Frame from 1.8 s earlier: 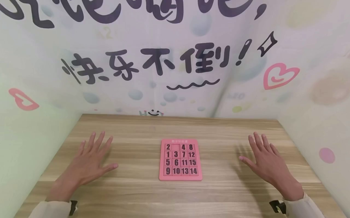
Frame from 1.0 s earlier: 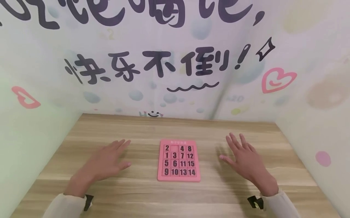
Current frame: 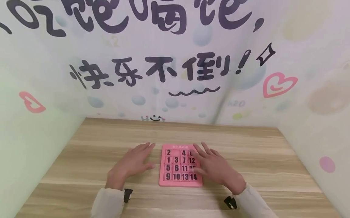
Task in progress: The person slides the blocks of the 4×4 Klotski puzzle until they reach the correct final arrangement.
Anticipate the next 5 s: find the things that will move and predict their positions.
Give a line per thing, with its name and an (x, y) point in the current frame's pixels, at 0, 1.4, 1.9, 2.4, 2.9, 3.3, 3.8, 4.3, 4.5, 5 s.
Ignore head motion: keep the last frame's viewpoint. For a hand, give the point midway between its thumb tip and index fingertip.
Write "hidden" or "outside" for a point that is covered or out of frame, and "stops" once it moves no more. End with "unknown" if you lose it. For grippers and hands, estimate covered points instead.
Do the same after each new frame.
pink number 3 tile: (176, 160) (176, 159) (176, 158) (176, 156) (176, 155) (176, 154) (176, 152) (176, 152) stops
left hand: (154, 154) (163, 162) stops
right hand: (191, 160) (177, 165) (176, 165) (176, 164) (176, 163) (176, 162) (176, 160) (176, 162) (175, 166) (175, 172)

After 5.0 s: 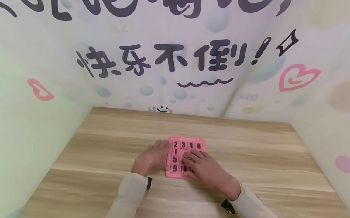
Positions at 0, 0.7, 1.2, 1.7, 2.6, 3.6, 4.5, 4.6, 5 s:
pink number 6 tile: (183, 160) (184, 160) (184, 159) (185, 156) (185, 154) (185, 149) stops
pink number 10 tile: (183, 169) (183, 169) (183, 169) (183, 169) (183, 169) (183, 169) (185, 162) stops
right hand: (182, 166) (182, 168) (182, 168) (183, 165) (183, 165) (182, 159) (185, 171) stops

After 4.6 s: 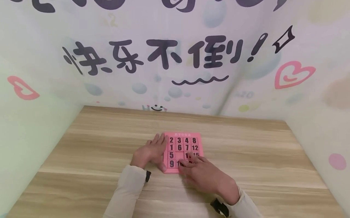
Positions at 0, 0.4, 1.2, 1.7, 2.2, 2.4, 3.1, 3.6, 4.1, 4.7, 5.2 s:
pink number 10 tile: (180, 163) (180, 162) (180, 158) (180, 156) stops
pink number 13 tile: hidden hidden hidden hidden (188, 164) (188, 164) (185, 164) (180, 164) stops
right hand: (180, 173) (181, 171) (180, 167) (179, 165) (189, 169) (191, 170) (186, 174) (181, 173) (182, 173) (195, 169) (194, 174)

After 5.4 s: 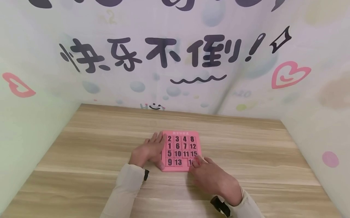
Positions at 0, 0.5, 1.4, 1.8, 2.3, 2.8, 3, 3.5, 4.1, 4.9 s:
pink number 15 tile: (194, 154) (194, 154) (194, 154) (194, 154) (194, 154) (194, 155) (194, 156) (194, 158) (195, 160) (195, 162)
right hand: (191, 172) (186, 173) (187, 163) (190, 160) unknown

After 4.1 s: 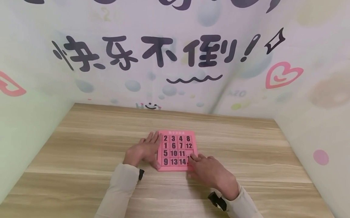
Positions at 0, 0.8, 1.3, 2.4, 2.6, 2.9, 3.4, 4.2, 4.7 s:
pink number 12 tile: (189, 146) (189, 146) (189, 146) (189, 148) (189, 150) (190, 153) stops
right hand: (188, 166) (189, 170) (190, 169) (186, 155) (186, 158) (186, 161) (186, 159) (184, 145) (182, 146)

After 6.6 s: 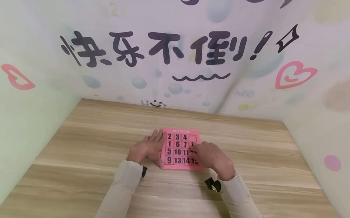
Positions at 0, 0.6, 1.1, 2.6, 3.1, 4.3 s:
right hand: (189, 153) (190, 149) (181, 141) (183, 145) unknown

